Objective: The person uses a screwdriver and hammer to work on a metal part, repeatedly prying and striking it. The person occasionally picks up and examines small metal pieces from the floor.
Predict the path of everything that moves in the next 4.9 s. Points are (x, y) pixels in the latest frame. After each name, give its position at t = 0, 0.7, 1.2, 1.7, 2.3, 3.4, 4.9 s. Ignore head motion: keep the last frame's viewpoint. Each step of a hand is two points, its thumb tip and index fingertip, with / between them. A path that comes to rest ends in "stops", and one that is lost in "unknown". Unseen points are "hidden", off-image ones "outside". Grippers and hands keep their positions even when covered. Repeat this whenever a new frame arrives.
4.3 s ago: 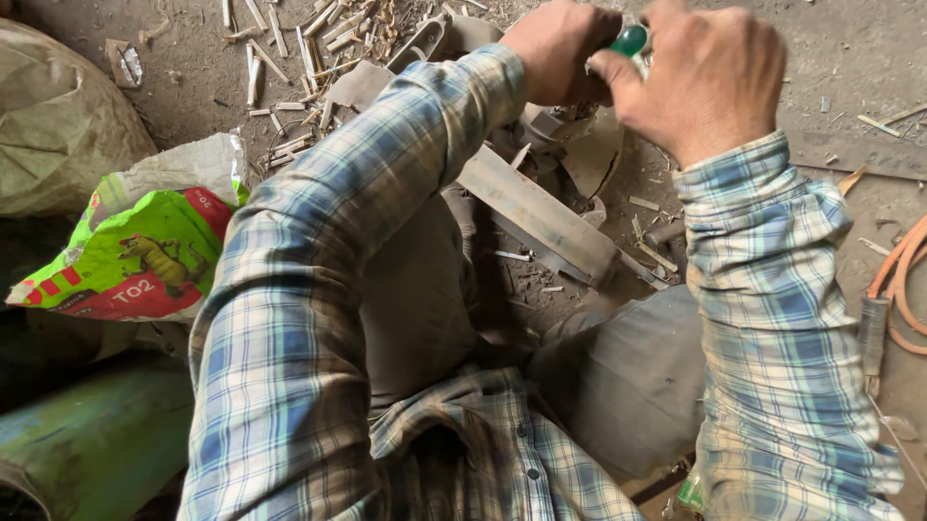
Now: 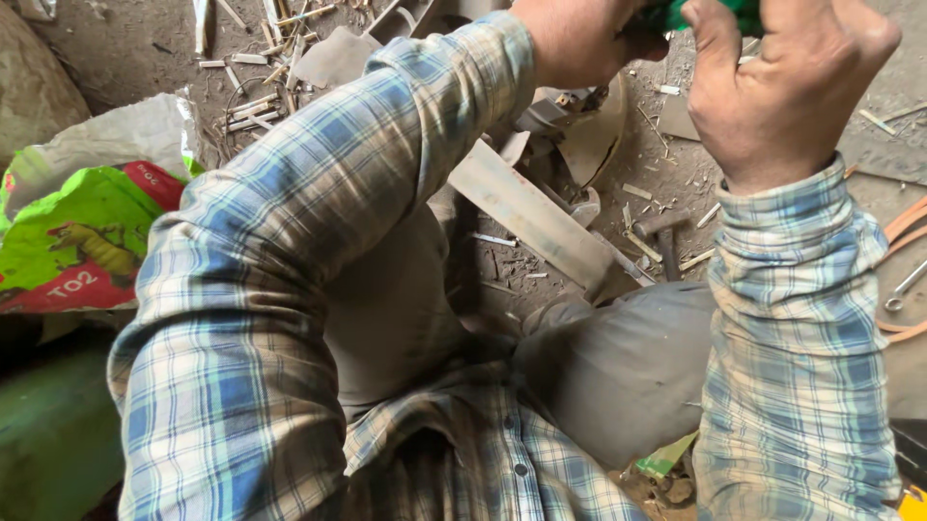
green-handled screwdriver: (681, 14) (677, 22) (715, 9) (717, 82) (720, 164) outside (703, 56)
metal hammer: (668, 249) (668, 249) (668, 249) (668, 249) (668, 249) (657, 243) (897, 259)
left hand: (662, 55)/(669, 5) (660, 68)/(674, 14) (700, 34)/outside (704, 144)/(679, 105) (721, 153)/(697, 122) (669, 33)/outside (675, 82)/(664, 96)
right hand: (715, 29)/(732, 16) (718, 27)/(728, 6) (795, 40)/(807, 19) (698, 135)/(697, 129) (717, 176)/(738, 165) (654, 263)/(669, 246) (809, 191)/(849, 149)

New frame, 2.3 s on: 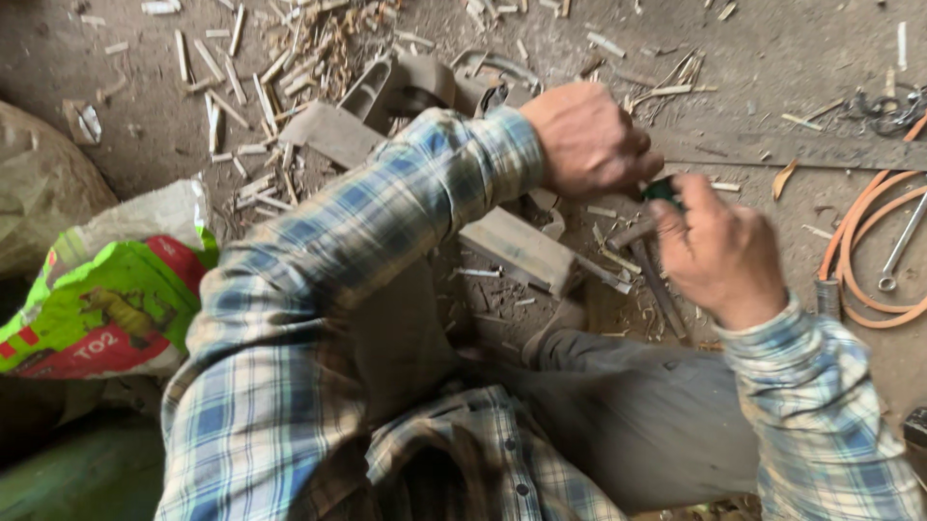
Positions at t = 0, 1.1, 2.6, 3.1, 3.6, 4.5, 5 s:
green-handled screwdriver: (655, 190) (644, 47) (636, 104) (642, 103) (648, 98) (684, 96) (725, 151)
metal hammer: (650, 275) (633, 270) (791, 251) (744, 194) (763, 175) (727, 193) hidden
left hand: (652, 180)/(631, 156) (600, 88)/(621, 54) (615, 127)/(610, 138) (615, 135)/(609, 145) (623, 136)/(616, 145) (626, 157)/(620, 162) (635, 189)/(657, 170)
right hand: (653, 199)/(671, 189) (633, 290)/(645, 273) (724, 205)/(748, 169) (725, 219)/(754, 182) (741, 196)/(769, 176) (715, 207)/(726, 196) (806, 133)/(786, 93)

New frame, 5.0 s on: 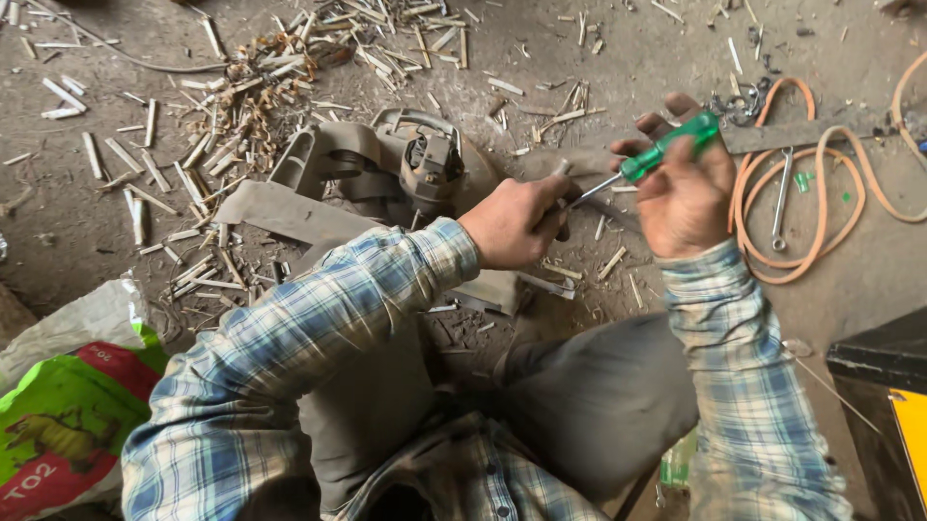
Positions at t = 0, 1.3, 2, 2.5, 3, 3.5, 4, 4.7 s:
green-handled screwdriver: (632, 169) (588, 145) (564, 140) (592, 136) (540, 115) (543, 113) (534, 119) (524, 125)
left hand: (560, 215)/(578, 194) (506, 100)/(510, 88) (549, 128)/(551, 116) (539, 135)/(543, 75) (520, 141)/(530, 116) (524, 143)/(531, 118) (522, 149)/(530, 122) (514, 158)/(517, 136)
right hand: (695, 146)/(674, 110) (641, 159)/(667, 148) (617, 152)/(605, 156) (616, 124)/(643, 107) (510, 132)/(535, 105) (530, 139)/(557, 91) (519, 146)/(546, 100) (529, 97)/(532, 117)

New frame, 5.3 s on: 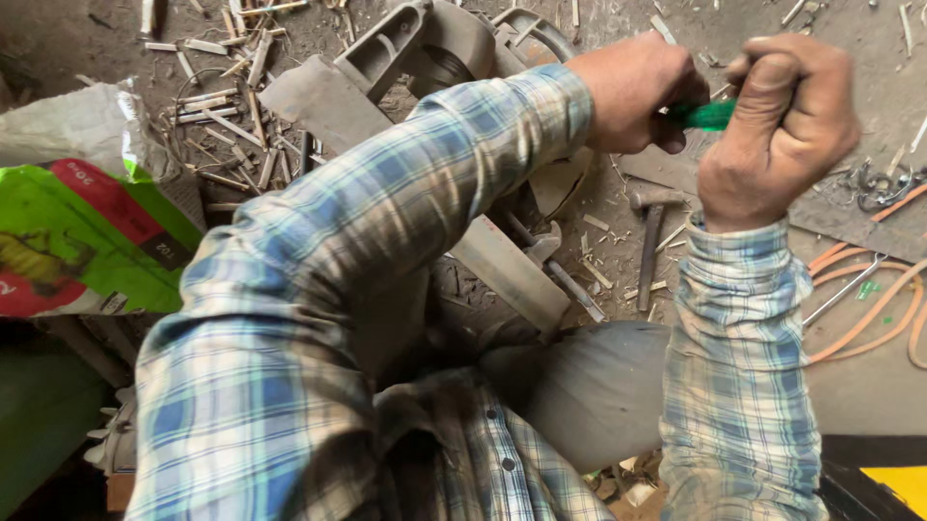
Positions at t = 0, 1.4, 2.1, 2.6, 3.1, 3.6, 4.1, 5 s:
green-handled screwdriver: (698, 116) (703, 118) (730, 99) (730, 99) (730, 99) (726, 96) (723, 95) (735, 89)
left hand: (673, 146)/(689, 117) (687, 127)/(738, 87) (687, 115)/(733, 85) (687, 113)/(738, 81) (677, 114)/(733, 81) (671, 110)/(727, 71) (706, 130)/(739, 51) (712, 129)/(718, 74)
right hand: (768, 69)/(758, 60) (750, 128)/(711, 116) (764, 144)/(746, 103) (764, 144)/(747, 105) (755, 135)/(741, 98) (742, 131)/(746, 95) (765, 113)/(752, 101) (770, 104)/(785, 94)

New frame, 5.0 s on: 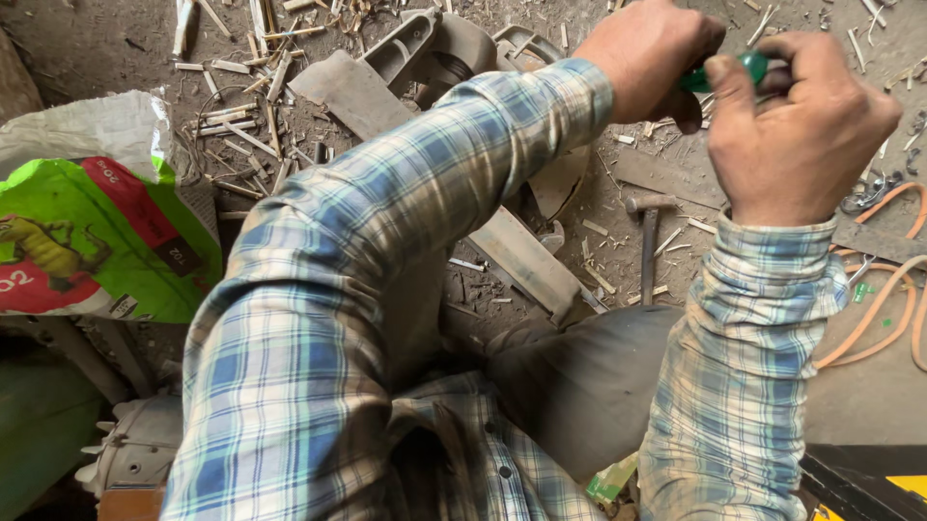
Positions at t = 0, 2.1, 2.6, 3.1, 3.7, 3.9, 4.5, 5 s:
green-handled screwdriver: (713, 74) hidden hidden (680, 96) (672, 98) (670, 97) (672, 95) (665, 86)

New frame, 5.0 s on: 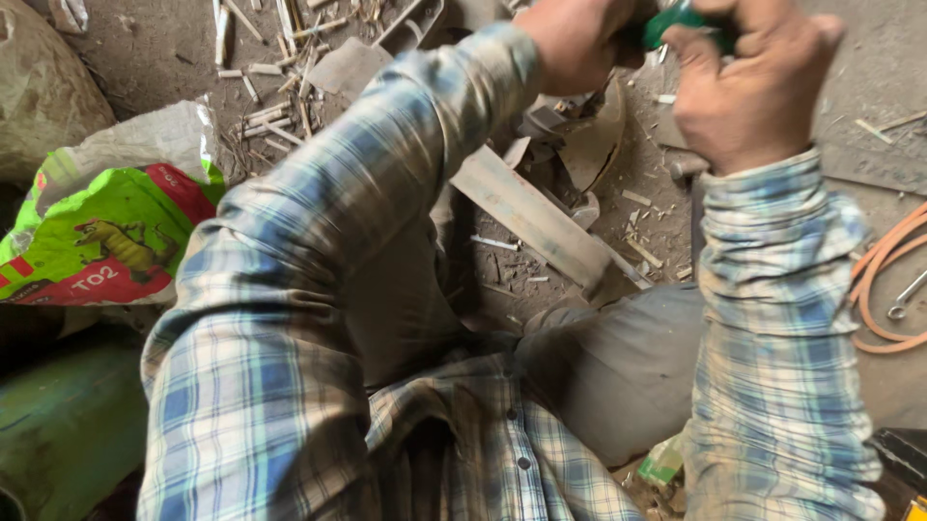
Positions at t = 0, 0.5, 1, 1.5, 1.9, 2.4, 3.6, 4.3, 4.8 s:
green-handled screwdriver: (669, 23) (655, 28) (644, 19) (650, 12) (661, 6) outside (676, 24) (687, 31) (682, 15)
left hand: (634, 59)/(653, 35) (646, 48)/(637, 2) (633, 49)/(649, 20) (659, 52)/outside (639, 49)/(647, 28) (666, 10)/outside (688, 62)/outside (683, 73)/(696, 19) (693, 66)/outside
right hand: (677, 42)/(694, 32) (628, 12)/outside (640, 15)/outside (669, 2)/outside (673, 16)/outside (639, 2)/(697, 11) outside/(727, 6) outside (694, 22)/(704, 10)

